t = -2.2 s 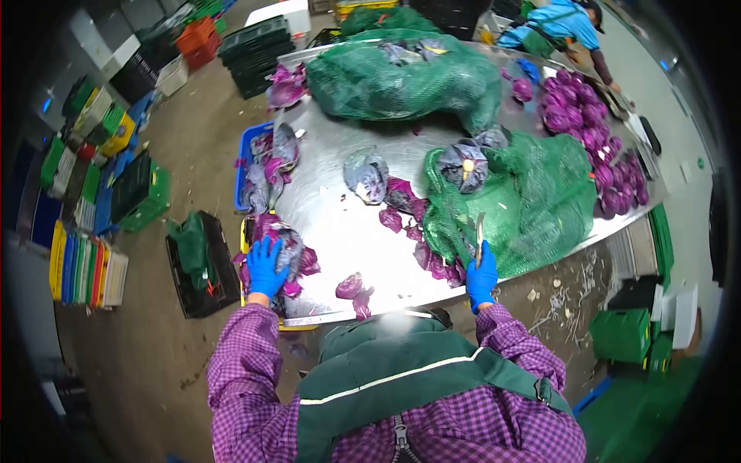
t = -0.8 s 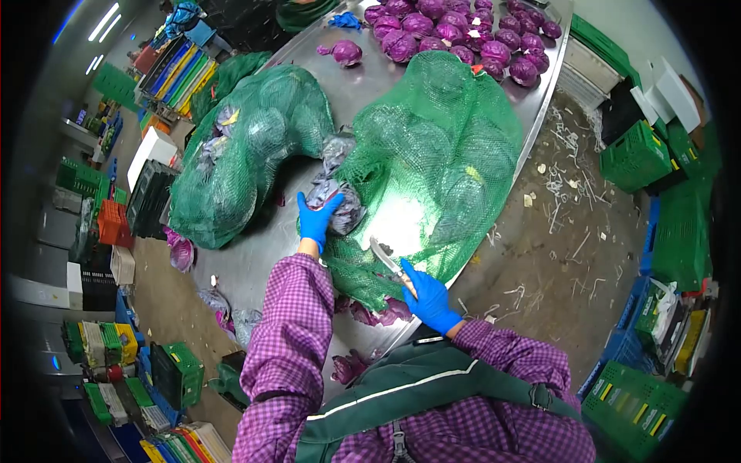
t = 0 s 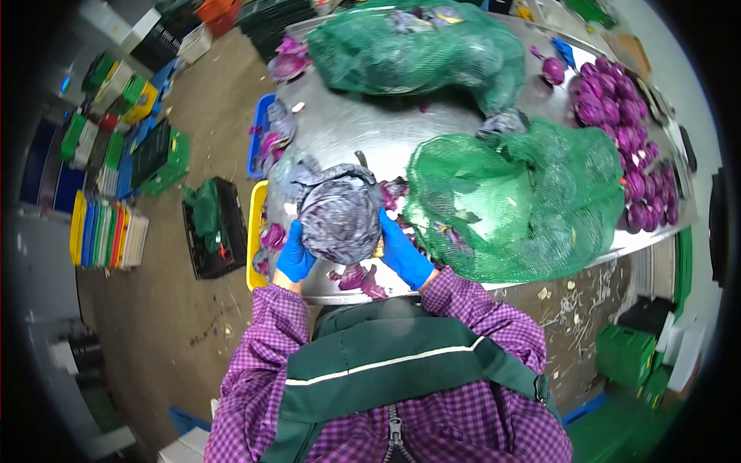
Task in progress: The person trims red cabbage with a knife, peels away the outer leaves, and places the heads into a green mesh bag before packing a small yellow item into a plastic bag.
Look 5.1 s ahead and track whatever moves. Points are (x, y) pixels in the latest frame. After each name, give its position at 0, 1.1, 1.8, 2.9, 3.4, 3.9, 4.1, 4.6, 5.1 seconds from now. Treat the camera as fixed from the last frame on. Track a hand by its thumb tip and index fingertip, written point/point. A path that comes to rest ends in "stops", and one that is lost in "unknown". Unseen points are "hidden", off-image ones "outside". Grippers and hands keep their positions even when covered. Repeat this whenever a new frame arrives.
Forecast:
knife with wooden handle: (370, 197) (332, 223) (322, 247) (290, 234) (260, 234) (284, 215) (324, 198) (309, 199) (262, 220)
large red cabbage: (340, 216) (302, 250) (291, 247) (281, 264) (286, 266) (288, 259) (285, 263) (290, 252) (285, 244)
left hand: (291, 218)/(309, 201) (307, 248)/(277, 227) (283, 238)/(266, 233) (272, 258)/(256, 254) (280, 271)/(263, 266) (281, 262)/(260, 251) (277, 267)/(261, 266) (288, 254)/(264, 246) (280, 241)/(268, 227)
right hand: (381, 217)/(363, 218) (319, 228)/(325, 207) (323, 257)/(327, 257) (299, 243)/(283, 217) (268, 240)/(263, 231) (284, 225)/(285, 216) (323, 210)/(322, 209) (314, 219)/(310, 205) (270, 227)/(264, 217)

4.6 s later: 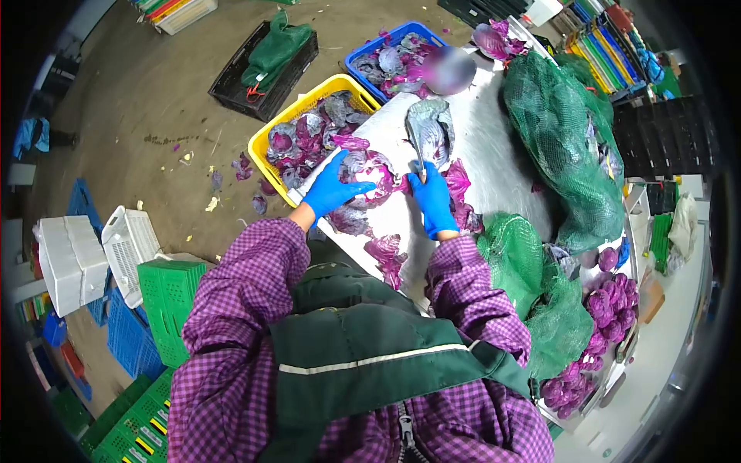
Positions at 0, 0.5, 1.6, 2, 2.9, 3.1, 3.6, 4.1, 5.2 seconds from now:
knife with wooden handle: (420, 159) (378, 133) (409, 163) (432, 151) (428, 157) (441, 159) (453, 199) (431, 184) (407, 196)
large red cabbage: (364, 179) (368, 171) (386, 177) (394, 178) (384, 184) (372, 178) (368, 176) (362, 173) (373, 205)
left hand: (371, 186)/(345, 149) (376, 169)/(368, 140) (391, 192)/(367, 141) (395, 200)/(386, 145) (384, 213)/(373, 151) (376, 204)/(361, 146) (372, 190)/(361, 144) (369, 171)/(349, 142) (357, 183)/(372, 183)
right hand: (408, 176)/(414, 162) (380, 148)/(380, 133) (413, 182)/(425, 154) (427, 161)/(429, 156) (426, 162)/(431, 157) (428, 170)/(445, 159) (439, 210)/(436, 205) (416, 208)/(412, 191) (403, 216)/(405, 179)

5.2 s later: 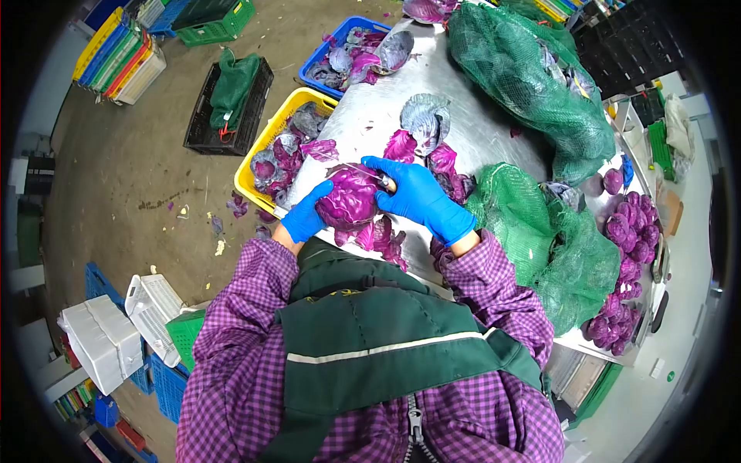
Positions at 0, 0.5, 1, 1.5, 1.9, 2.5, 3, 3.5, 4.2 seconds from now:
knife with wooden handle: (373, 177) (402, 170) (397, 159) (413, 162) (433, 149) (411, 143) (373, 164) (370, 156) (373, 156)
large red cabbage: (347, 197) (354, 203) (359, 225) (374, 199) (347, 194) (333, 171) (344, 175) (343, 176) (338, 172)
left hand: (328, 181)/(345, 178) (339, 188)/(351, 182) (350, 217)/(361, 191) (360, 216)/(360, 167) (353, 208)/(334, 167) (315, 171)/(328, 161) (331, 173)/(343, 178) (324, 173)/(344, 183) (312, 171)/(333, 179)
right hand: (375, 197)/(367, 163) (391, 179)/(388, 164) (400, 181)/(401, 175) (394, 183)/(400, 192) (408, 161)/(413, 167) (385, 165)/(406, 142) (367, 186)/(376, 168) (372, 178)/(378, 171) (367, 182)/(368, 175)

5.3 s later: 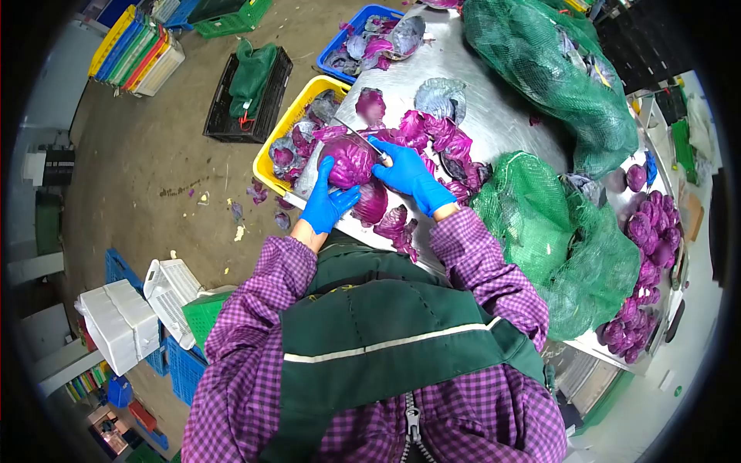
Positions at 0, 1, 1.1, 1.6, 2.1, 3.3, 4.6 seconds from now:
knife with wooden handle: (368, 145) (406, 136) (389, 146) (473, 134) (366, 126) (372, 152) (462, 272)
large red cabbage: (346, 162) (350, 172) (350, 173) (338, 172) (316, 172) (324, 160) (480, 238)
heap of purple cabbage leaves: (428, 139) (428, 139) (428, 139) (425, 152) (332, 122) (356, 130) (356, 130)
left hand: (326, 159)/(344, 171) (331, 175)/(337, 170) (336, 173)/(334, 165) (286, 175)/(319, 154) (294, 180)/(302, 137) (283, 167)/(313, 127) (455, 217)/(472, 175)
right hand: (372, 168)/(371, 139) (395, 154)/(403, 129) (385, 167)/(392, 144) (447, 151)/(460, 145) (348, 147)/(349, 149) (355, 163)/(356, 152) (510, 257)/(500, 228)

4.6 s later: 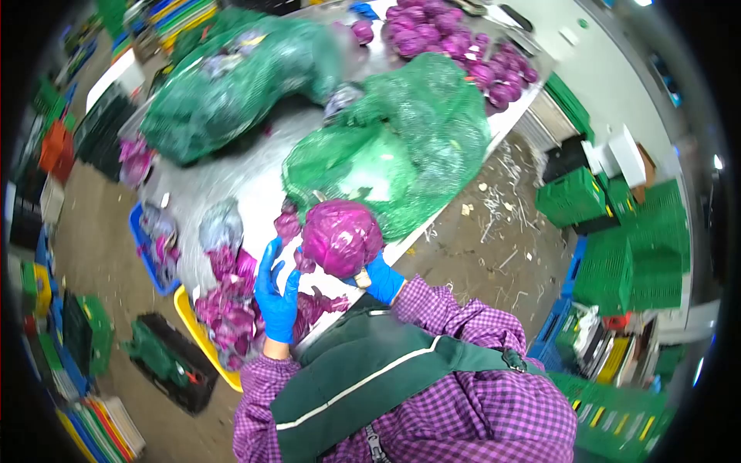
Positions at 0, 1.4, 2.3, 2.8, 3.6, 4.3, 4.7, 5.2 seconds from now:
knife with wooden handle: (360, 272) (423, 130) (449, 110) (438, 113) (270, 297) (263, 288) (270, 274) (256, 294)
large red cabbage: (342, 237) (496, 102) stops
smaller red cabbage: hidden (410, 122) (405, 114) (369, 169) (263, 312) (260, 310) (267, 310) (255, 325)
open green mesh bag: (394, 150) (403, 139) (413, 130) (392, 155) (376, 158) stops
left hand: (299, 274)/(269, 244) (399, 140)/(388, 124) (419, 114)/(424, 102) (387, 172)/(357, 144) (270, 307)/(228, 309) (266, 298)/(229, 302) (254, 332)/(227, 326) (251, 318)/(229, 325)
right hand: (361, 221)/(333, 222) (422, 132)/(414, 128) (440, 112)/(442, 106) (433, 119)/(431, 112) (287, 298)/(277, 292) (271, 286)/(268, 283) (282, 278)/(280, 272) (262, 303)/(260, 287)

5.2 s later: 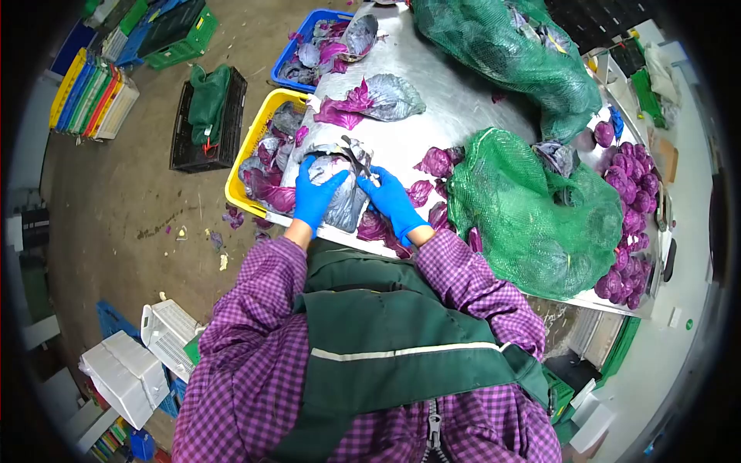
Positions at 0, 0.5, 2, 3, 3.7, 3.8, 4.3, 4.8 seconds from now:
knife with wooden handle: (364, 168) (351, 149) (413, 122) (406, 145) (403, 167) (398, 170) (379, 145) (368, 148)
smaller red cabbage: (332, 183) (327, 161) (377, 168) (367, 180) (356, 179) stops
left hand: (344, 176)/(317, 157) (332, 158)/(312, 137) (378, 185)/(361, 130) (342, 157)/(362, 150) (360, 193)/(354, 142) (362, 197)/(358, 146) (360, 175)/(347, 144) (360, 176)/(345, 153)
right hand: (362, 178)/(370, 168) (351, 159)/(354, 132) (402, 132)/(409, 128) (399, 164)/(393, 149) (396, 177)/(396, 149) (393, 184)/(389, 142) (376, 167)/(377, 145) (369, 158)/(372, 149)

